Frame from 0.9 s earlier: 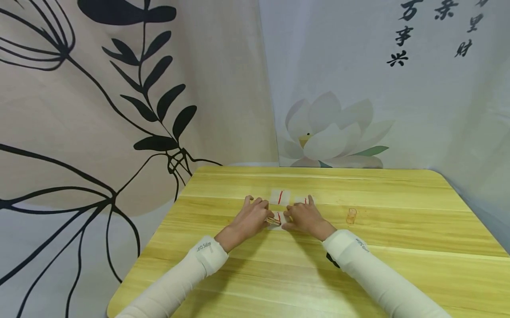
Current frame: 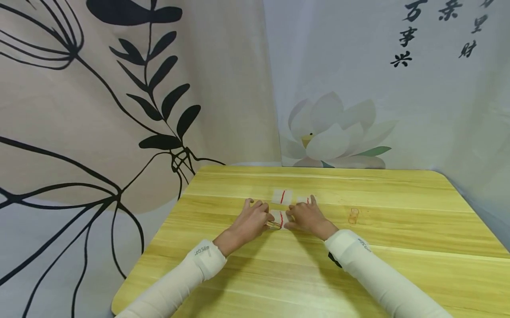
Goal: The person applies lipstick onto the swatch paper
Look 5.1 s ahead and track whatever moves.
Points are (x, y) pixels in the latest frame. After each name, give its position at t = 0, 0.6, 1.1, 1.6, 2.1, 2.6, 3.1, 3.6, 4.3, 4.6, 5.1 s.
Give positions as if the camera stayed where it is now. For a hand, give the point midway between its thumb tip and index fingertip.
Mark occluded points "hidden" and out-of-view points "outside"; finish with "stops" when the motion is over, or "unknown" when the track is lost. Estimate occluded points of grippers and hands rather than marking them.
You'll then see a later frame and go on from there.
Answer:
gold tube of red lipstick: (273, 224) (270, 221) (269, 205) (286, 202) (295, 208) (297, 213) (298, 218) (302, 227) (301, 219) (306, 221) (306, 215)
clear orange lipstick cap: (354, 216) (354, 216) (354, 216) (354, 216) (354, 216) (354, 216) (354, 216) (354, 216) (354, 216) (357, 214) (320, 195)
left hand: (266, 225) (264, 223) (263, 211) (281, 210) (290, 215) (292, 218) (294, 221) (298, 227) stops
right hand: (285, 225) (284, 224) (276, 207) (282, 203) (289, 209) (291, 209) (292, 209) (293, 214) (341, 201) (345, 214) (316, 191)

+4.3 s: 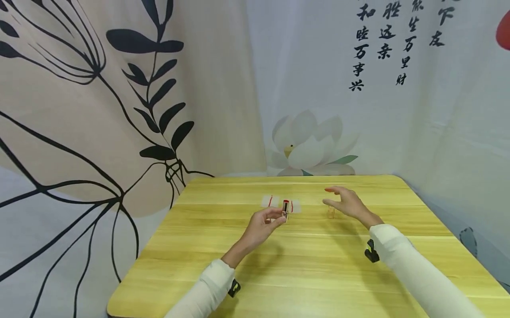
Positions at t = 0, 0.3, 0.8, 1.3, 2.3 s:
clear orange lipstick cap: (331, 211) (332, 209) (300, 192) (288, 196) (279, 201)
right hand: (318, 196) (322, 208) (297, 187) (283, 193) (274, 197)

